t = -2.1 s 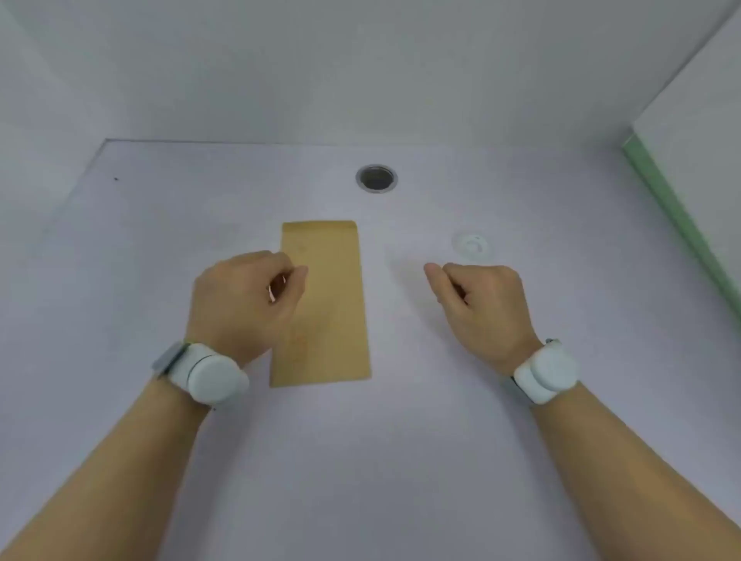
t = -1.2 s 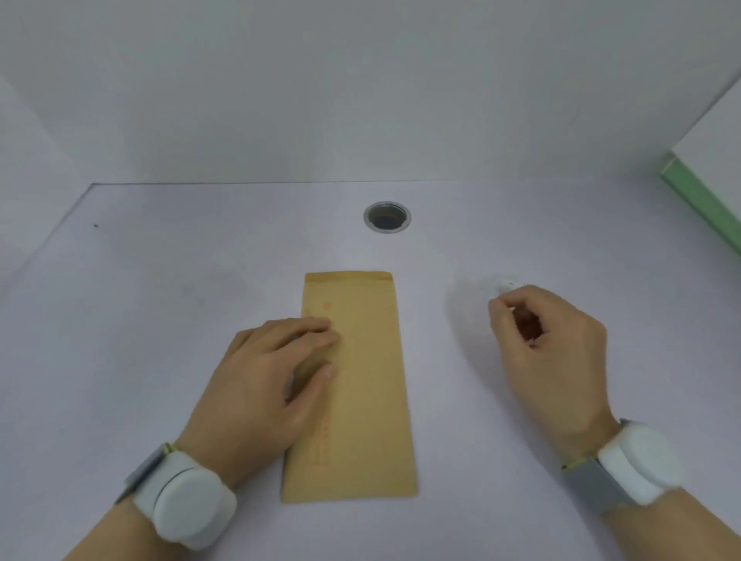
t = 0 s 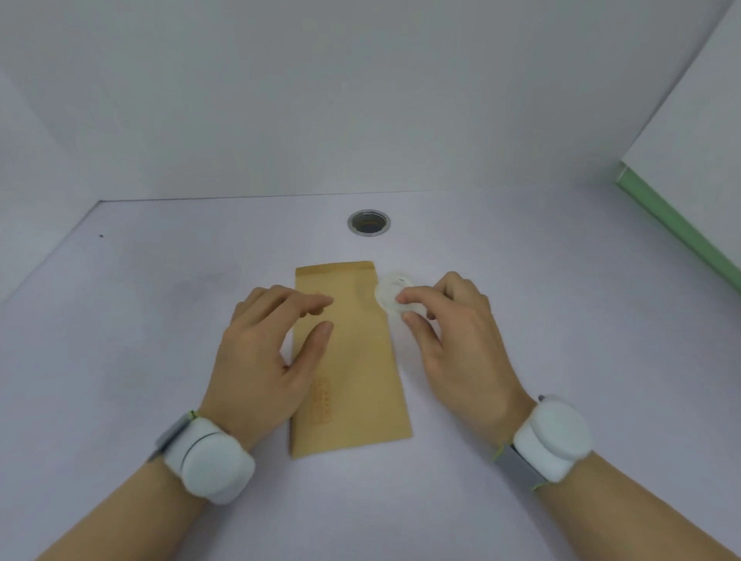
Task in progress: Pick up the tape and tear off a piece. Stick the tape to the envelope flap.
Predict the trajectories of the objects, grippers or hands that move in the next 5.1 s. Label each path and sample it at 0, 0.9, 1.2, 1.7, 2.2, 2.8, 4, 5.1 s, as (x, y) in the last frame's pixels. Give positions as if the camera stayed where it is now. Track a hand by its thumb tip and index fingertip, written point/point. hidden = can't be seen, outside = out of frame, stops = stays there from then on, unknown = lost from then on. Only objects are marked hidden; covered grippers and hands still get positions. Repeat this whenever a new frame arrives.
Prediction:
brown paper envelope: (344, 355) (344, 355) (344, 355) (344, 355) (344, 355) (359, 375) (381, 394) (361, 395)
small roll of clear tape: (397, 294) (367, 330) (367, 332) (372, 342) (396, 359) (430, 335) (398, 355) (397, 314)
left hand: (322, 320)/(325, 304) (340, 336)/(341, 319) (337, 335)/(341, 330) (339, 341)/(343, 342) (342, 340)/(344, 345) (332, 357)/(334, 325) (310, 290)/(318, 284) (344, 292)/(346, 293)
right hand: (413, 312)/(398, 298) (364, 349)/(359, 339) (363, 350)/(358, 339) (352, 360)/(354, 324) (366, 345)/(358, 362) (402, 313)/(387, 325) (369, 341)/(359, 354) (364, 292)/(350, 300)

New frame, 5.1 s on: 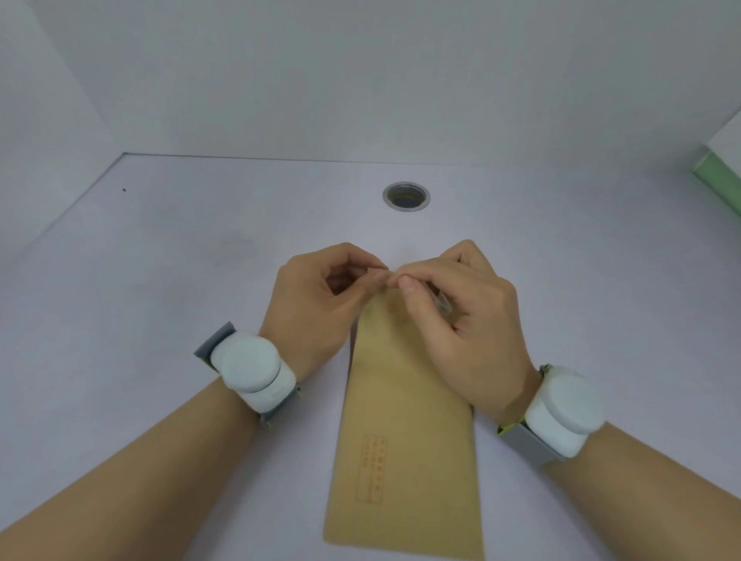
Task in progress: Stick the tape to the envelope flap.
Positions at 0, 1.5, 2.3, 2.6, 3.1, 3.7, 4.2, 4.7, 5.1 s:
brown paper envelope: (408, 396) (407, 392) (411, 397) (410, 397) (399, 393) (374, 391) (400, 395) (418, 395) (419, 399)
left hand: (382, 272)/(385, 274) (380, 276)/(393, 270) (386, 282)/(395, 276) (383, 283)/(396, 280) (387, 274)/(391, 285) (372, 269)/(379, 274) (389, 277)/(394, 280) (384, 275)/(396, 278) (388, 278)/(401, 281)
right hand: (409, 275)/(392, 283) (407, 281)/(401, 301) (403, 279)/(401, 302) (406, 277)/(405, 303) (397, 283)/(399, 304) (408, 277)/(402, 295) (410, 278)/(404, 295) (413, 275)/(408, 293) (411, 278)/(410, 299)

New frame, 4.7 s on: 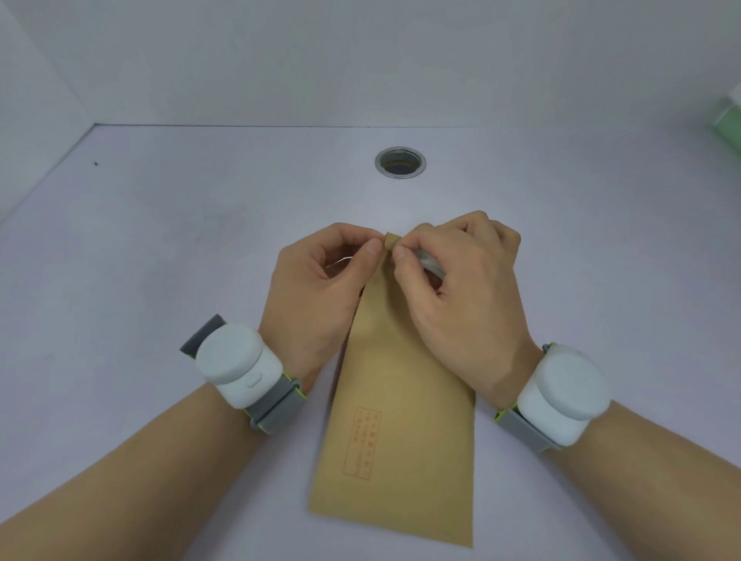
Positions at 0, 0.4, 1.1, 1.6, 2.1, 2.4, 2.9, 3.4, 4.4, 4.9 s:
brown paper envelope: (405, 375) (406, 379) (385, 367) (380, 373) (381, 367) (387, 370) (393, 373) (381, 359) (403, 372) (373, 359)
left hand: (371, 247)/(384, 250) (375, 250)/(389, 253) (363, 241)/(375, 246) (361, 237)/(369, 251) (363, 232)/(370, 250) (361, 233)/(366, 251) (381, 244)/(377, 233) (360, 233)/(345, 211) (376, 250)/(387, 250) (363, 236)/(366, 258)
right hand: (401, 245)/(397, 266) (399, 249)/(399, 272) (393, 250)/(379, 272) (394, 257)/(420, 233) (397, 250)/(411, 248) (395, 249)/(411, 251) (382, 253)/(403, 254) (392, 246)/(413, 247) (387, 247)/(403, 247) (391, 251)/(404, 246)

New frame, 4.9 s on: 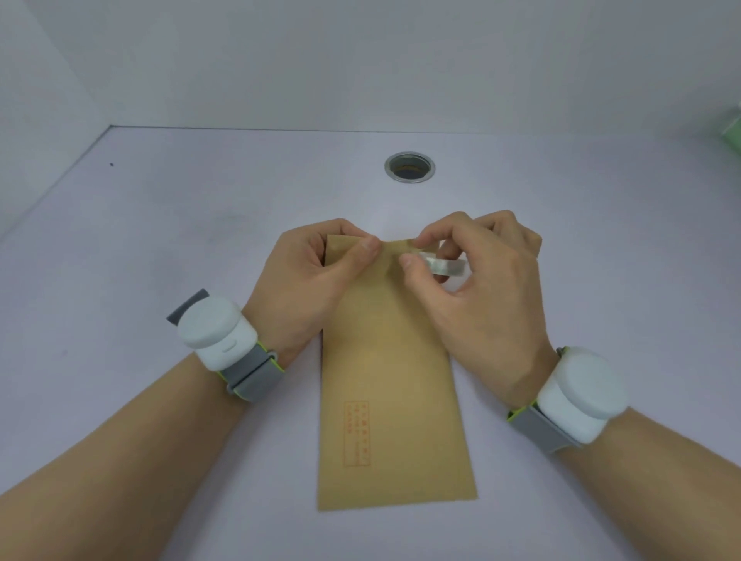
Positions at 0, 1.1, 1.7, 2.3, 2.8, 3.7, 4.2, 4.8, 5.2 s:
brown paper envelope: (384, 361) (386, 372) (361, 377) (347, 379) (354, 408) (336, 404) (333, 410) (337, 420) (337, 421)
small roll of clear tape: (443, 263) (446, 263) (442, 264) (442, 264) (423, 280) (418, 275) stops
left hand: (377, 239)/(379, 261) (385, 236)/(380, 244) (368, 252)/(372, 249) (360, 250)/(366, 238) (368, 251)/(376, 237) (362, 259)/(354, 276) (372, 269)/(367, 281) (376, 273)/(373, 286) (377, 276)/(382, 288)
right hand: (405, 254)/(417, 249) (407, 253)/(424, 256) (407, 260)/(417, 252) (404, 257)/(406, 255) (388, 271)/(393, 277) (393, 273)/(396, 259) (397, 275)/(395, 262) (392, 280)/(392, 240) (398, 280)/(390, 233)

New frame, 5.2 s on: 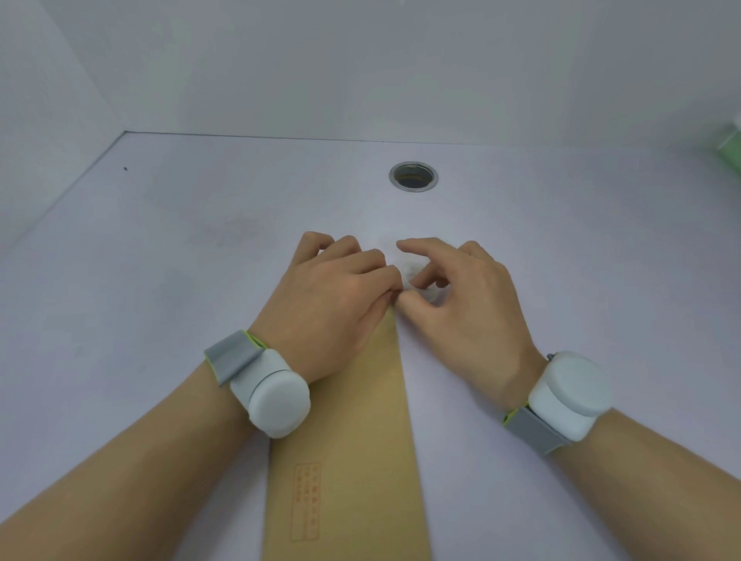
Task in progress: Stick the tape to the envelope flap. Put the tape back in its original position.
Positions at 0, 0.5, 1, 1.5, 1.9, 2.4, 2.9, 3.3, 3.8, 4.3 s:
brown paper envelope: (342, 421) (341, 418) (326, 406) (341, 386) (351, 393) (353, 393) (379, 402) (378, 418) (373, 413) (375, 372)
small roll of clear tape: (419, 278) (422, 281) (452, 258) (459, 259) (450, 284) stops
left hand: (382, 281)/(386, 293) (381, 280)/(383, 291) (372, 267)/(379, 284) (362, 251)/(379, 260) (373, 258)/(392, 266) (381, 262)/(391, 266) (384, 260)/(393, 261) (386, 271)/(389, 271) (382, 263)/(399, 259) (368, 233)/(341, 177)
right hand: (402, 285)/(395, 240) (405, 284)/(404, 294) (437, 259)/(453, 294) (439, 255)/(440, 232) (411, 267)/(401, 252) (406, 271)/(407, 264) (403, 284)/(416, 249) (399, 294)/(404, 251) (403, 291)/(407, 248) (420, 263)/(431, 215)

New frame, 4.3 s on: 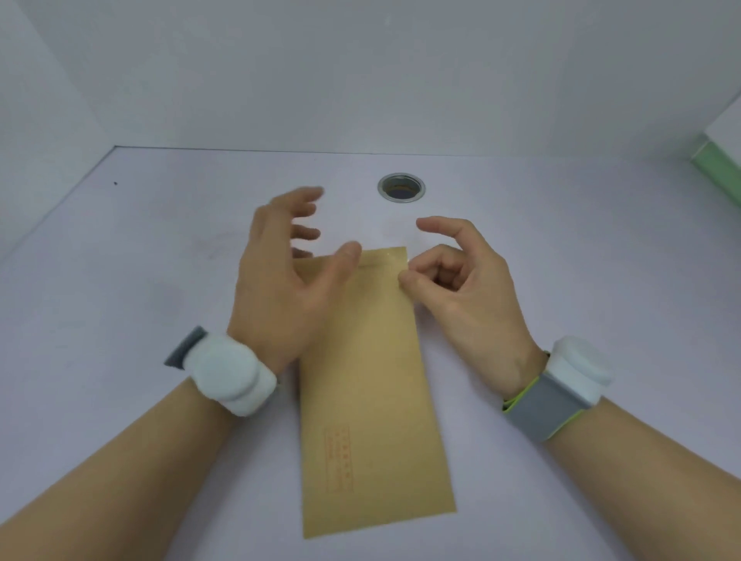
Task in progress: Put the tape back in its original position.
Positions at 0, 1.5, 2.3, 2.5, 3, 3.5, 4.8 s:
brown paper envelope: (364, 384) (355, 384) (357, 375) (358, 376) (359, 363) (364, 366) (333, 285)
small roll of clear tape: (436, 295) (436, 295) (436, 295) (436, 295) (436, 295) hidden (444, 265)
left hand: (355, 247)/(328, 192) (368, 258)/(350, 230) (358, 250)/(342, 225) (360, 253)/(345, 227) (339, 241)/(333, 222) (322, 229)/(336, 253) (376, 298)/(364, 242)
right hand: (407, 275)/(416, 228) (417, 265)/(411, 269) (416, 262)/(413, 261) (416, 261)/(410, 264) (435, 244)/(427, 256) (433, 246)/(427, 261) (436, 274)/(449, 228)

